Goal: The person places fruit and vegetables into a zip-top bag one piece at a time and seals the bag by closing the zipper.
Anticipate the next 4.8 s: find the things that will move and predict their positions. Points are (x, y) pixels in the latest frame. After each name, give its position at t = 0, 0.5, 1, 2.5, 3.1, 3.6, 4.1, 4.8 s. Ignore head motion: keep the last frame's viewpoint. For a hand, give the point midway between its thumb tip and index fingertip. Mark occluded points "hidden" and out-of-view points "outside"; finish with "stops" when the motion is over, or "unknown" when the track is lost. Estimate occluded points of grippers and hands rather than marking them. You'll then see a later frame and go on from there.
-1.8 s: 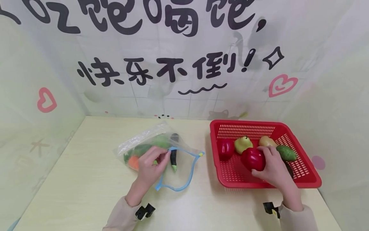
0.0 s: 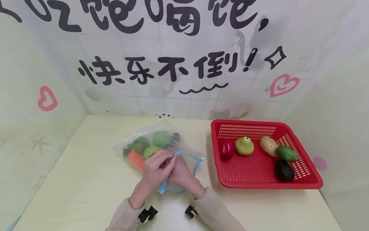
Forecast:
glossy dark red apple: (227, 149) (227, 149) (227, 149) (227, 149) (225, 147) (227, 138) (228, 143) (173, 180)

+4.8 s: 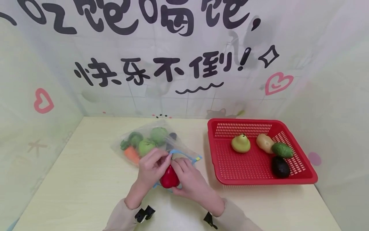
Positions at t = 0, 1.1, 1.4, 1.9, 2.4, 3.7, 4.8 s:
glossy dark red apple: (170, 177) (162, 168) (157, 153) stops
yellow-green pear: (241, 144) (241, 144) (241, 144) (241, 144) (241, 144) (237, 143) (208, 131)
clear zip-top bag with blue zipper: (159, 151) (155, 151) (154, 148) (156, 139) (158, 141) stops
left hand: (165, 157) (161, 147) (157, 133) (143, 103) (150, 106) (151, 108) (151, 109)
right hand: (166, 173) (157, 153) (160, 160) (212, 130) (231, 132) (232, 141) (213, 129)

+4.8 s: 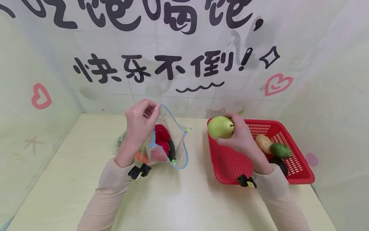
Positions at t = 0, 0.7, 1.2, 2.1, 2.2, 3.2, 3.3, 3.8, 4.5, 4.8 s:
yellow-green pear: (220, 128) (170, 138) (157, 142) hidden hidden hidden hidden hidden hidden hidden
bumpy green cucumber: (281, 150) (281, 150) (281, 150) (281, 150) (281, 150) (281, 150) (281, 150) (281, 151) (280, 150) (273, 137)
right hand: (214, 128) (167, 136) (153, 141) (150, 131) (149, 131) (262, 136) (267, 138) (271, 147) (272, 149) (267, 137)

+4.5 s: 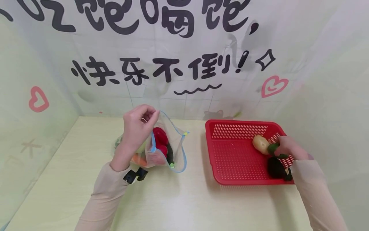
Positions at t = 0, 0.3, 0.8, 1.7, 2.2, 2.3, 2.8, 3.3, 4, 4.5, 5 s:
bumpy green cucumber: (277, 150) (270, 137) (231, 124) (162, 145) (163, 145) (163, 151) stops
dark avocado: (276, 167) (276, 167) (276, 167) (276, 167) (276, 167) (276, 167) (275, 167) (274, 166) (273, 166) (272, 165) (270, 161)
right hand: (270, 149) (264, 138) (226, 124) (153, 146) (158, 147) (168, 148) (249, 148) (268, 165) (268, 167) (266, 163) (263, 160)

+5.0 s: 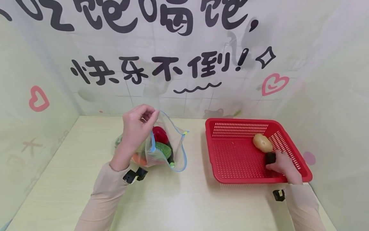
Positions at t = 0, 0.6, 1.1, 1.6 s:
dark avocado: (271, 160) (254, 144) (203, 142) (165, 143)
right hand: (264, 159) (246, 145) (197, 144) (160, 143)

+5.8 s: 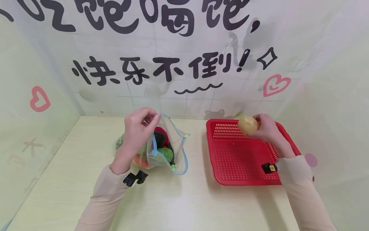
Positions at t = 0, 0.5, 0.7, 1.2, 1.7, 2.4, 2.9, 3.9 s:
tan potato: (248, 126) (201, 135) (177, 142) (161, 141) (158, 137) (162, 139) stops
right hand: (244, 127) (197, 136) (174, 142) (155, 141) (156, 136) (177, 133) (177, 137) (182, 125)

